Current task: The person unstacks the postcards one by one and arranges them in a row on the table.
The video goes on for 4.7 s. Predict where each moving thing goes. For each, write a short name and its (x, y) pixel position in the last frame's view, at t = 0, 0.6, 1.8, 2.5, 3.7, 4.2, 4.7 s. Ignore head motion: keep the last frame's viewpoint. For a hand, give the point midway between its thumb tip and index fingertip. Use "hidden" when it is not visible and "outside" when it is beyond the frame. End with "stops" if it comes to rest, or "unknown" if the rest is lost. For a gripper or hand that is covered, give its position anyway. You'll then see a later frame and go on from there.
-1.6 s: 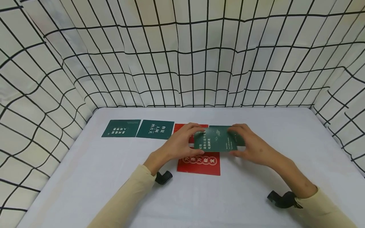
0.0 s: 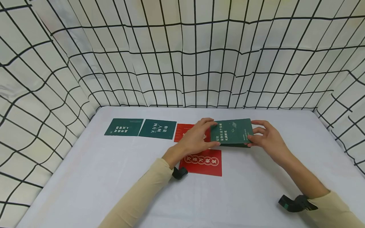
green postcard with small white text: (232, 132) (239, 129) (252, 129) (263, 131) (270, 136) stops
left hand: (211, 134) (214, 132) (224, 133) (236, 137) (244, 144) (244, 143) (241, 142)
right hand: (242, 128) (251, 127) (264, 128) (273, 129) (280, 131) (280, 133) (275, 130)

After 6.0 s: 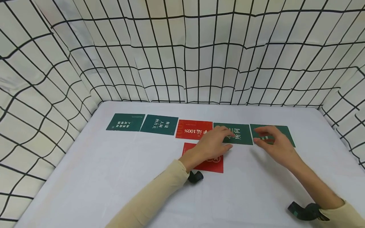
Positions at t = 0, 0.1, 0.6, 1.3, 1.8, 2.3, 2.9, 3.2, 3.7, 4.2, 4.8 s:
left hand: (226, 142) (224, 143) (219, 144) (211, 147) (208, 148) (204, 150) (198, 153) (197, 155) (195, 160) (195, 160) (195, 156)
right hand: (247, 135) (244, 136) (235, 140) (228, 143) (223, 148) (219, 153) (213, 159) (211, 161) stops

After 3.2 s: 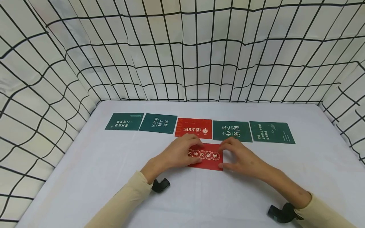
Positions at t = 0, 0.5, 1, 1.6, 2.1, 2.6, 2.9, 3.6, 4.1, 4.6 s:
red postcard with a chain of white circles: (203, 156) (203, 156) (204, 155) (205, 156) (209, 154) (211, 151) (214, 146) (223, 137) (229, 135) (234, 134)
left hand: (196, 154) (194, 159) (194, 159) (194, 154) (196, 154) (198, 151) (200, 147) (209, 141) (214, 139) (219, 138)
right hand: (210, 160) (209, 162) (208, 163) (210, 161) (214, 160) (217, 156) (221, 150) (232, 136) (238, 133) (241, 131)

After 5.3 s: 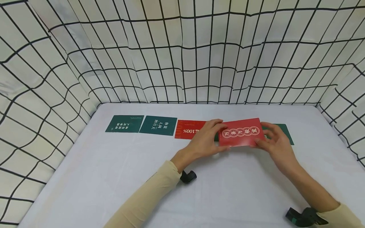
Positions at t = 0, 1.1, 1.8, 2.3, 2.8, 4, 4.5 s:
red postcard with a chain of white circles: (241, 132) (251, 132) (259, 132) (265, 132) (271, 131) (279, 129) (285, 130)
right hand: (251, 129) (260, 132) (267, 133) (274, 132) (280, 131) (289, 129) (295, 130)

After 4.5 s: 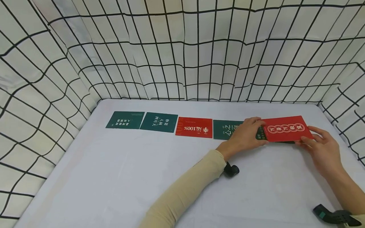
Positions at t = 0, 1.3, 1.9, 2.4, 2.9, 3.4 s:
red postcard with a chain of white circles: (286, 129) (316, 126) (318, 130) (315, 131) (311, 132) (311, 132)
right hand: (296, 129) (330, 127) (332, 131) unknown

